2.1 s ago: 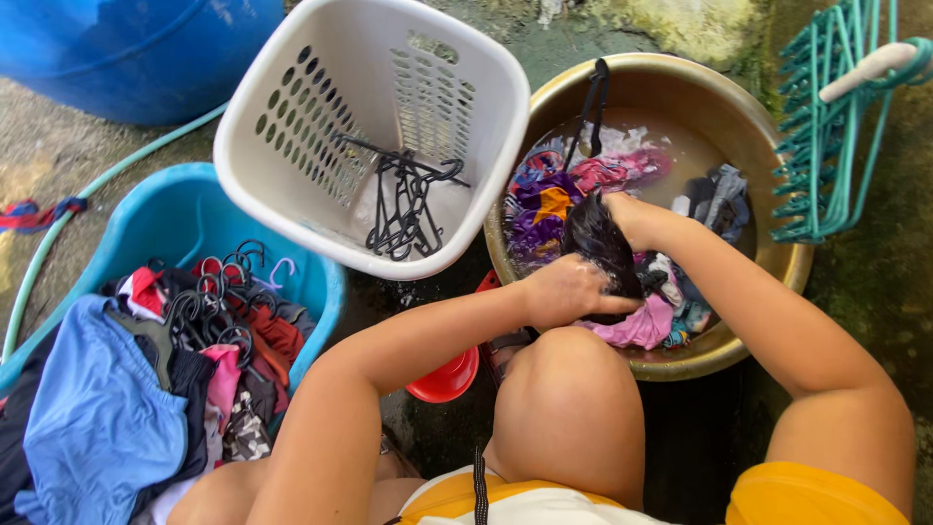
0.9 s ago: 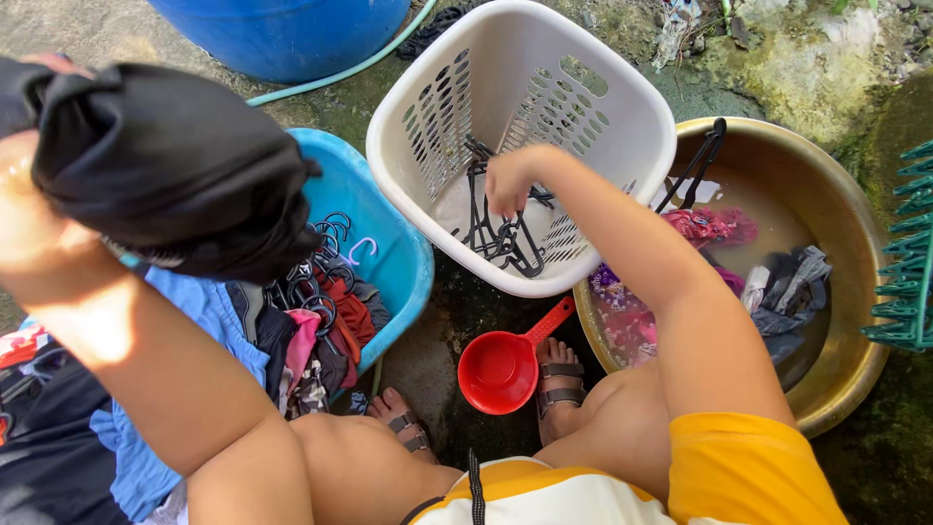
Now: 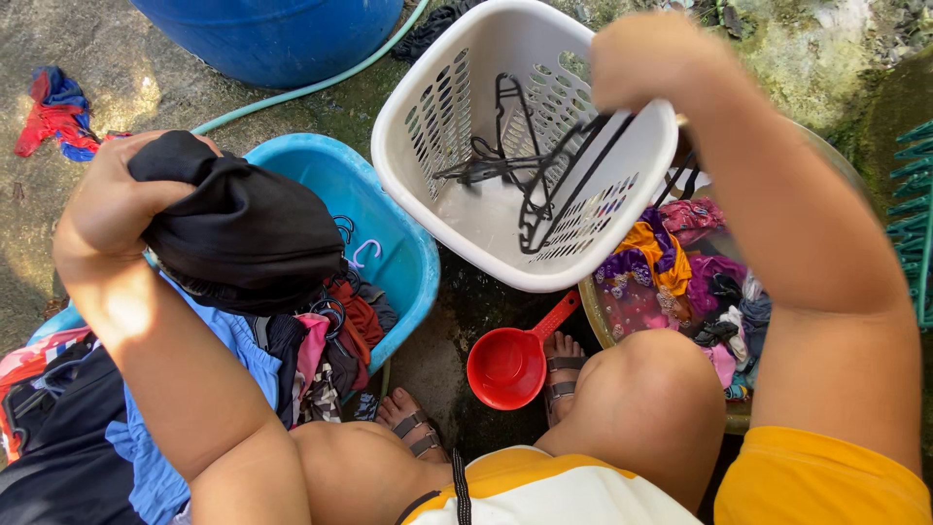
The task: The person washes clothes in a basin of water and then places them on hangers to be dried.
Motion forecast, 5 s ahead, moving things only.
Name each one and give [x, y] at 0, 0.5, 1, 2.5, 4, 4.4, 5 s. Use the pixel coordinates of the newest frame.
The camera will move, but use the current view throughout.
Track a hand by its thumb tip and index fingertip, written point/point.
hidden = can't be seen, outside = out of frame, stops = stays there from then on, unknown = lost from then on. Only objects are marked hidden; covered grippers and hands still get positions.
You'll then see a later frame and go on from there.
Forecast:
black shorts: [241, 226] [224, 225] [185, 246] [257, 301] [277, 316] [273, 342] [285, 322]
black plastic hanger: [576, 168] [629, 78] [300, 160] [276, 168] [300, 166] [206, 224] [260, 151]
left hand: [197, 197]/[208, 170] [146, 177]/[146, 148] [119, 200]/[74, 182] [179, 281]/[176, 272] [199, 298]/[192, 292] [206, 303]/[185, 322] [299, 320]/[222, 273]
right hand: [629, 96]/[626, 92] [646, 93]/[629, 69] [321, 210]/[327, 220] [314, 255]/[317, 234] [323, 236]/[322, 217] [301, 305]/[271, 243] [293, 239]/[277, 188]

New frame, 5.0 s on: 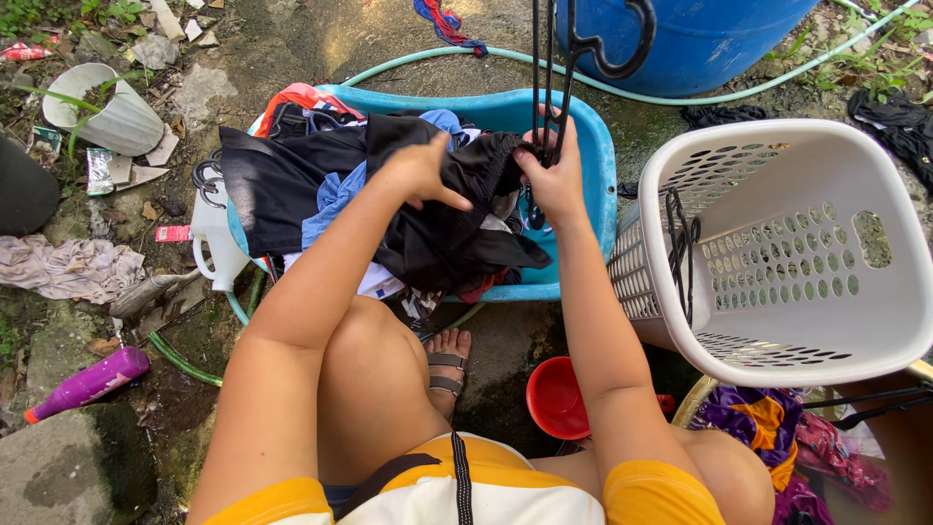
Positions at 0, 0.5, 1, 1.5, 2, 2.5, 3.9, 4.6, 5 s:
black shorts: [452, 204] [454, 187] [463, 167] [448, 212] [482, 197] [526, 194] [512, 180] stops
black plastic hanger: [558, 73] [548, 98] [389, 144] [448, 209] [538, 87] [591, 134] [625, 124] [591, 118] [549, 105]
left hand: [464, 211]/[439, 136] [421, 91]/[401, 68] [442, 92]/[418, 65] [444, 182]/[477, 174] [506, 137]/[498, 101] [465, 114]/[471, 104] [529, 140]/[511, 122] [505, 133]/[488, 114] [457, 120]/[440, 104]
right hand: [516, 152]/[540, 108] [562, 178]/[550, 150] [469, 223]/[458, 244] [546, 243]/[538, 241] [584, 177]/[581, 176] [675, 221]/[666, 211] [547, 179]/[570, 157] [552, 165]/[576, 136] [596, 175]/[593, 171]

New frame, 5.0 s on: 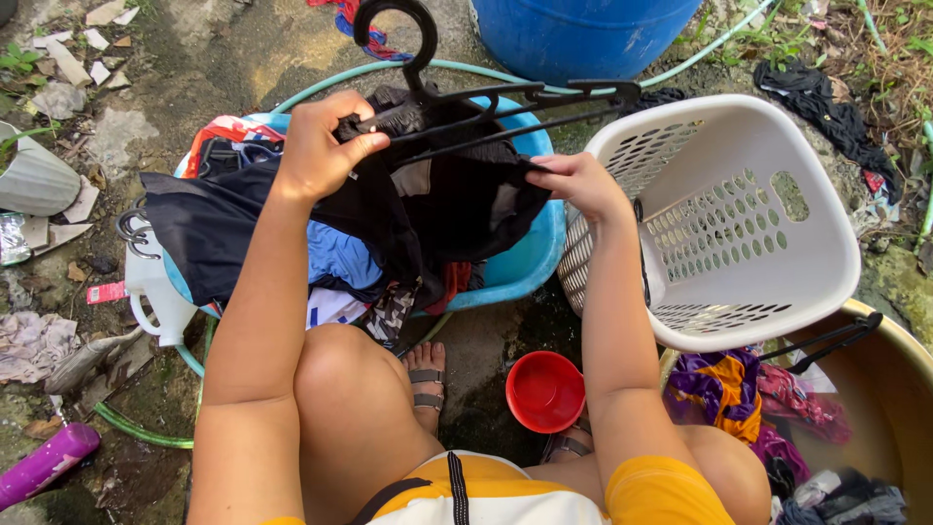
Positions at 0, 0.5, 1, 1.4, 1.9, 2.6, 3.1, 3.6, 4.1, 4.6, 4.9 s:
black shorts: [445, 190] [439, 184] [431, 187] [418, 190] [504, 103] [192, 165] [307, 198] [349, 190] [534, 262] stops
black plastic hanger: [474, 117] [453, 147] [438, 142] [446, 150] [595, 29] [373, 125] [421, 132] hidden hidden hidden hidden
purple and orange garment: [720, 391] [720, 391] [720, 391] [720, 391] [720, 391] [720, 391] [720, 391] [720, 391] [720, 391] [730, 420] [745, 450]
left hand: [383, 141]/[363, 127] [364, 150]/[352, 127] [396, 150]/[382, 132] [407, 148]/[396, 116] [206, 125]/[166, 96] [332, 178]/[323, 144] [322, 283]/[315, 251] [334, 238]/[315, 227] [571, 319]/[571, 315] [701, 484]/[712, 482] [668, 468]/[692, 465]
right hand: [534, 177]/[531, 173] [595, 121]/[594, 132] [509, 163]/[517, 164] [486, 168]/[505, 155] [583, 94]/[587, 99] [404, 144]/[411, 120] [414, 109]/[405, 103] [501, 198]/[495, 190] [786, 251]/[794, 231] [641, 468]/[653, 450] [704, 457]/[701, 450]

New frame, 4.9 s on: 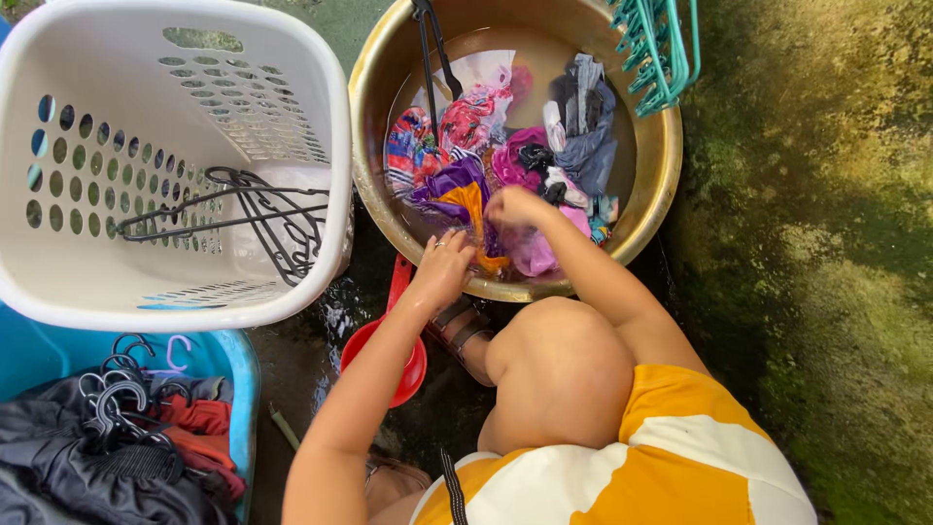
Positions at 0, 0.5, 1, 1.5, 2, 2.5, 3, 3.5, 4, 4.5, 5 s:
red and blue tropical-print shorts: [413, 149] [413, 149] [406, 166] [410, 202] [365, 127] [399, 187] [398, 178] [458, 218] [319, 206] outside outside
purple and orange garment: [459, 207] [454, 209] [493, 255] [493, 255] [493, 255] [493, 255] [493, 255] [493, 255] [493, 255] [493, 255] hidden
left hand: [469, 273]/[471, 250] [478, 267]/[470, 267] [480, 271]/[471, 275] [457, 235]/[407, 194] [417, 146]/[387, 118] [387, 207]/[422, 183] [425, 158]/[415, 164] [488, 235]/[480, 217] [340, 243]/[318, 159] outside outside
right hand: [491, 217]/[487, 215] [457, 237]/[450, 212] [439, 216]/[422, 200] [426, 169]/[432, 171] [434, 110]/[407, 99] [412, 182]/[422, 169] [461, 153]/[439, 160] [456, 171]/[436, 168] [389, 127]/[356, 139] outside [130, 216]/[152, 210]

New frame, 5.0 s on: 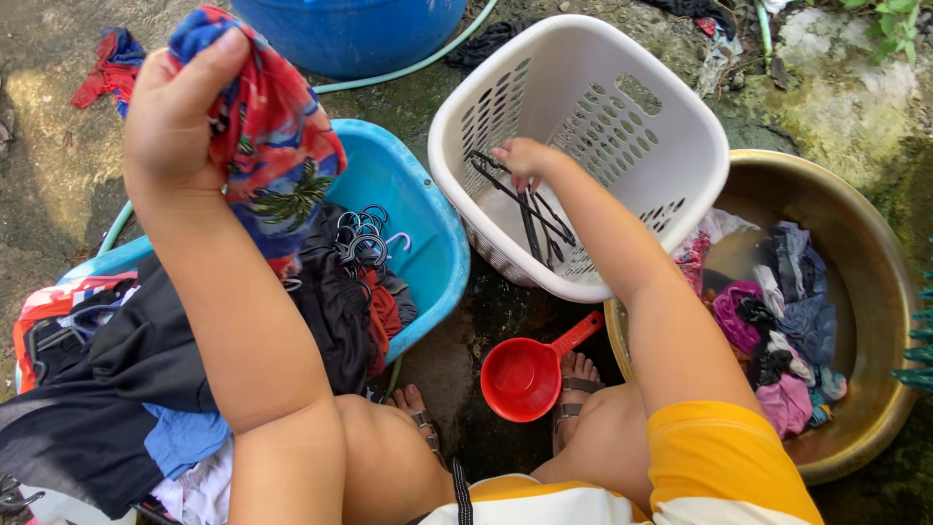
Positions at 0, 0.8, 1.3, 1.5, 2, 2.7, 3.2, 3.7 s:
red and blue tropical-print shorts: [270, 139] [206, 250] [235, 329] [249, 309] [281, 291] [308, 236] [351, 241] [316, 304]
black plastic hanger: [522, 197] [611, 121] [499, 130] [407, 144] [393, 159] [433, 134] [502, 131] [400, 138]
left hand: [235, 43]/[258, 62] [130, 224]/[148, 199] [193, 259]/[186, 260] [300, 284]/[285, 283] [289, 287]/[280, 285] [322, 125]/[316, 128] [362, 90]/[382, 96] unknown
right hand: [493, 152]/[497, 155] [590, 174]/[583, 107] [473, 205]/[480, 100] [419, 217]/[411, 197] [401, 199]/[391, 208] [480, 161]/[450, 189] [533, 184]/[484, 212] [472, 189]/[461, 220]

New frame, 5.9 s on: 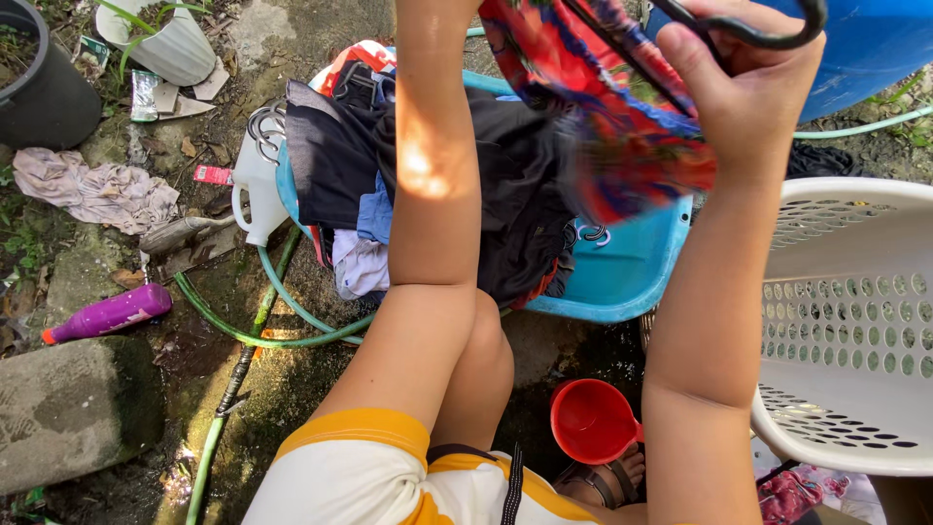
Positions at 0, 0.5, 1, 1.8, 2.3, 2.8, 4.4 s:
red and blue tropical-print shorts: [605, 109] [593, 125] [593, 192] stops
pink patterned garment: [787, 496] [787, 496] [787, 496] [787, 496] outside outside outside
right hand: [674, 42]/[699, 17] [492, 85]/[508, 76] [532, 227]/[520, 175] outside/[803, 522] outside outside [764, 514]/[766, 510]

